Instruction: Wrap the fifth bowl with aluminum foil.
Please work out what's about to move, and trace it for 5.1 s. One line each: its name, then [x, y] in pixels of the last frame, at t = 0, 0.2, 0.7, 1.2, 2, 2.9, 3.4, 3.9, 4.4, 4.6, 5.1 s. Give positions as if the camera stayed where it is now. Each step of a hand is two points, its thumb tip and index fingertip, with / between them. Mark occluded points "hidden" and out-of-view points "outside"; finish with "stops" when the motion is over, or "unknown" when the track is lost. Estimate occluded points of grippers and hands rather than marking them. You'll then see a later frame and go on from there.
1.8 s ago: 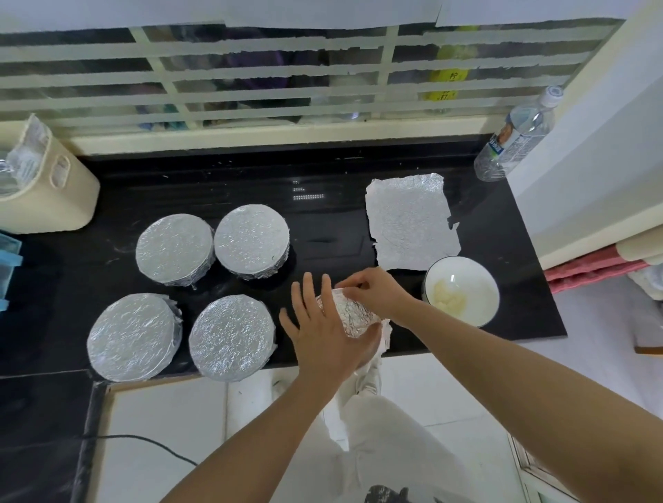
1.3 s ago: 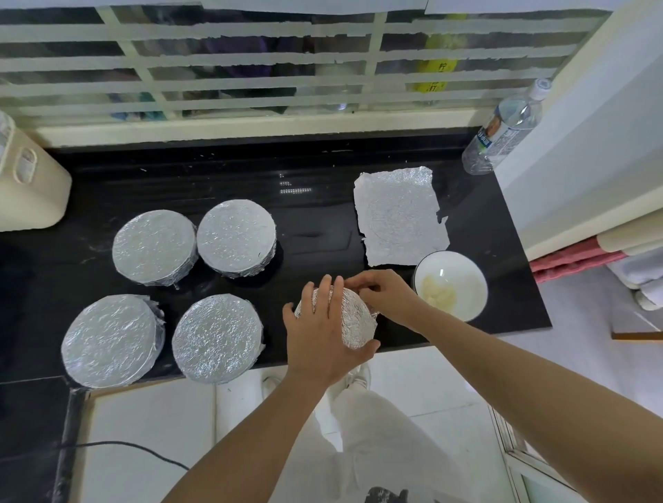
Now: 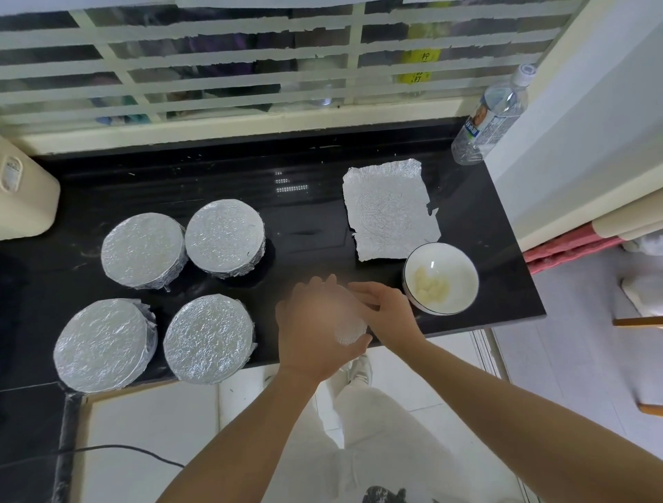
right hand: [349, 303]/[348, 285] [348, 299]/[347, 283] [330, 288]/[322, 279] [351, 294]/[337, 288] [341, 290]/[339, 292] [345, 303]/[332, 291] [327, 292]/[331, 310] [338, 293]/[330, 293] [338, 293]/[336, 294] stops

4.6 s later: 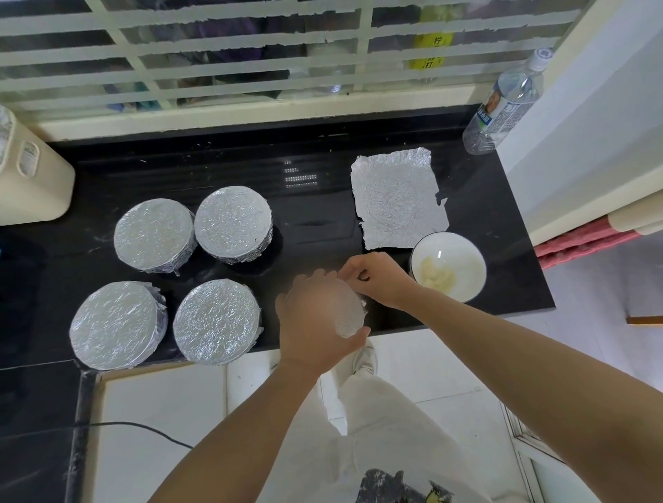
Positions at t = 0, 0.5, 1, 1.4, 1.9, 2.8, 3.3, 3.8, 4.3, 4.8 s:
left hand: [366, 323]/[328, 278] [366, 323]/[328, 278] [365, 322]/[329, 279] [361, 301]/[306, 273] [365, 323]/[319, 273] [363, 322]/[325, 271] [363, 320]/[330, 279] [371, 307]/[318, 273] [368, 317]/[333, 275] [367, 316]/[333, 276]
right hand: [343, 280]/[340, 281] [345, 280]/[343, 283] [351, 288]/[342, 286] [338, 281]/[331, 265] [328, 275]/[325, 259] [337, 277]/[339, 280] [346, 288]/[336, 281] [343, 274]/[326, 266] [345, 277]/[337, 279] [347, 279]/[342, 280]

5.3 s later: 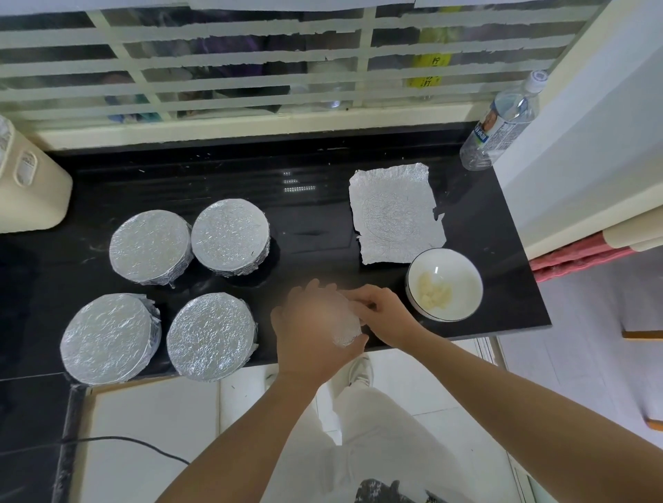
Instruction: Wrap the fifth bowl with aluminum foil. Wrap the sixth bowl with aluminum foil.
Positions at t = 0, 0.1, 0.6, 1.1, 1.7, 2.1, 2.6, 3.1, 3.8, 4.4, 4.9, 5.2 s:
small foil-covered bowl: [322, 320] [321, 318] [313, 318] [314, 319] [309, 318] [302, 319] [309, 318] stops
white bowl with pale food: [443, 284] [443, 284] [443, 284] [443, 284] [443, 284] [443, 284] [444, 285] [422, 272] [404, 277] [412, 269] [417, 268] [419, 268]
aluminum foil sheet: [396, 214] [396, 214] [396, 214] [396, 214] [396, 214] [396, 214] [396, 214] [414, 166] [416, 252] [405, 264] [410, 264] [414, 263]
left hand: [363, 329]/[328, 289] [364, 326]/[323, 285] [355, 332]/[325, 285] [353, 331]/[324, 287] [355, 327]/[322, 287] [350, 306]/[316, 268] [393, 292]/[377, 281] [396, 197]/[405, 193] [354, 233]/[365, 228] [392, 263]/[394, 237] [434, 295]/[394, 227] [440, 296]/[399, 224]
right hand: [350, 302]/[336, 292] [347, 297]/[331, 290] [346, 284]/[330, 285] [343, 293]/[339, 294] [347, 306]/[330, 294] [362, 277]/[349, 261] [460, 271]/[473, 260] [440, 272]/[442, 265] [460, 228]/[442, 236] [437, 259]/[438, 265] [440, 265]/[440, 269] [440, 266]/[440, 271]

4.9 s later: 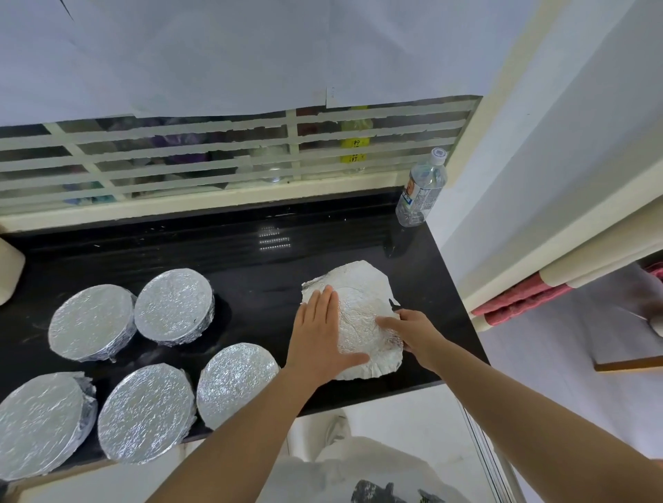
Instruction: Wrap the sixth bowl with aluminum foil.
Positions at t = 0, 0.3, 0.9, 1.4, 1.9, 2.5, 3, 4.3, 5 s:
white bowl with pale food: [354, 324] [356, 323] [354, 329] [338, 333] [338, 336] [335, 334] [338, 335] [334, 340] [333, 340]
aluminum foil sheet: [354, 318] [358, 317] [356, 324] [340, 329] [339, 334] [337, 332] [341, 335] [339, 340] [338, 340]
left hand: [370, 349]/[330, 286] [377, 349]/[335, 283] [366, 365]/[325, 292] [358, 373]/[322, 294] [356, 375]/[316, 298] [361, 372]/[321, 289] [360, 364]/[339, 294] [351, 374]/[345, 301] [352, 376]/[345, 303]
right hand: [376, 319]/[378, 322] [376, 320]/[378, 324] [378, 303]/[393, 267] [347, 371]/[336, 296] [344, 370]/[336, 295] [339, 364]/[334, 296] [340, 361]/[333, 299] [360, 314]/[355, 313] [358, 314]/[353, 312]

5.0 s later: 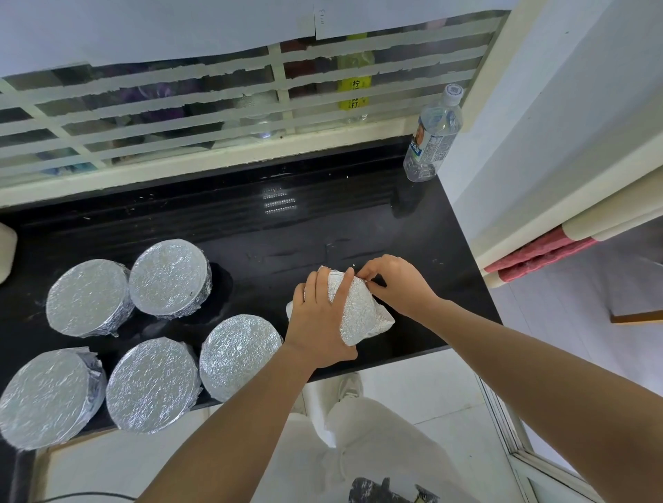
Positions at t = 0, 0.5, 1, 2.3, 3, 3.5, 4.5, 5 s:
white bowl with pale food: [337, 308] [337, 309] [336, 308] [336, 319] [334, 317] [334, 319] [339, 322] [341, 321]
aluminum foil sheet: [343, 307] [342, 308] [343, 307] [341, 316] [339, 315] [339, 317] [344, 321] [346, 320]
left hand: [357, 343]/[348, 270] [356, 346]/[347, 270] [357, 343]/[348, 269] [368, 333]/[340, 285] [367, 333]/[342, 286] [369, 332]/[341, 285] [381, 330]/[341, 284] [385, 330]/[342, 282]
right hand: [363, 281]/[357, 278] [367, 282]/[364, 280] [371, 296]/[365, 283] [370, 300]/[359, 285] [360, 292]/[357, 291] [360, 301]/[353, 299] [363, 286]/[345, 281] [364, 297]/[360, 296]

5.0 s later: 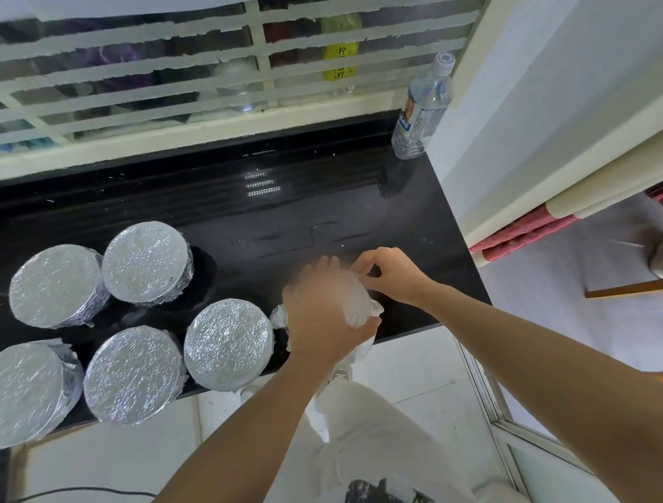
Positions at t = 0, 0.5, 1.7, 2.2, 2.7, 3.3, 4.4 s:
right hand: [354, 277]/[350, 276] [357, 275]/[355, 277] [352, 267]/[344, 257] [363, 264]/[351, 264] [359, 269]/[355, 269] [366, 272]/[360, 270] [367, 270]/[354, 268]

